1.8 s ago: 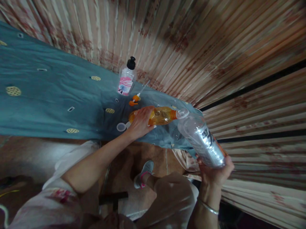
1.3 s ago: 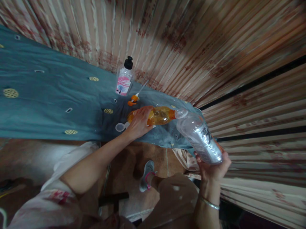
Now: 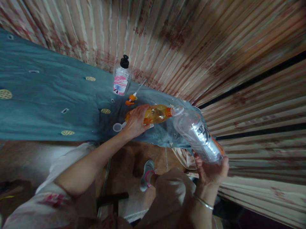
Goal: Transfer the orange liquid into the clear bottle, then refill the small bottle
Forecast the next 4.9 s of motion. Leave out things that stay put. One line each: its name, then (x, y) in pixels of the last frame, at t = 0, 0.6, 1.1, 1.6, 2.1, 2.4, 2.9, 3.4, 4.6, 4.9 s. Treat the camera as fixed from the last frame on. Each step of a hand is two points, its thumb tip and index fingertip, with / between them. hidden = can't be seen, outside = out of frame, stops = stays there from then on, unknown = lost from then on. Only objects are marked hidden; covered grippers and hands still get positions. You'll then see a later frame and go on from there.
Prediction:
right hand: (226, 156)/(213, 143) (220, 157)/(215, 143) (220, 157)/(214, 144) (220, 157)/(214, 143) (221, 156)/(215, 143) (222, 157)/(214, 143) (222, 156)/(215, 143) (224, 158)/(215, 144) stops

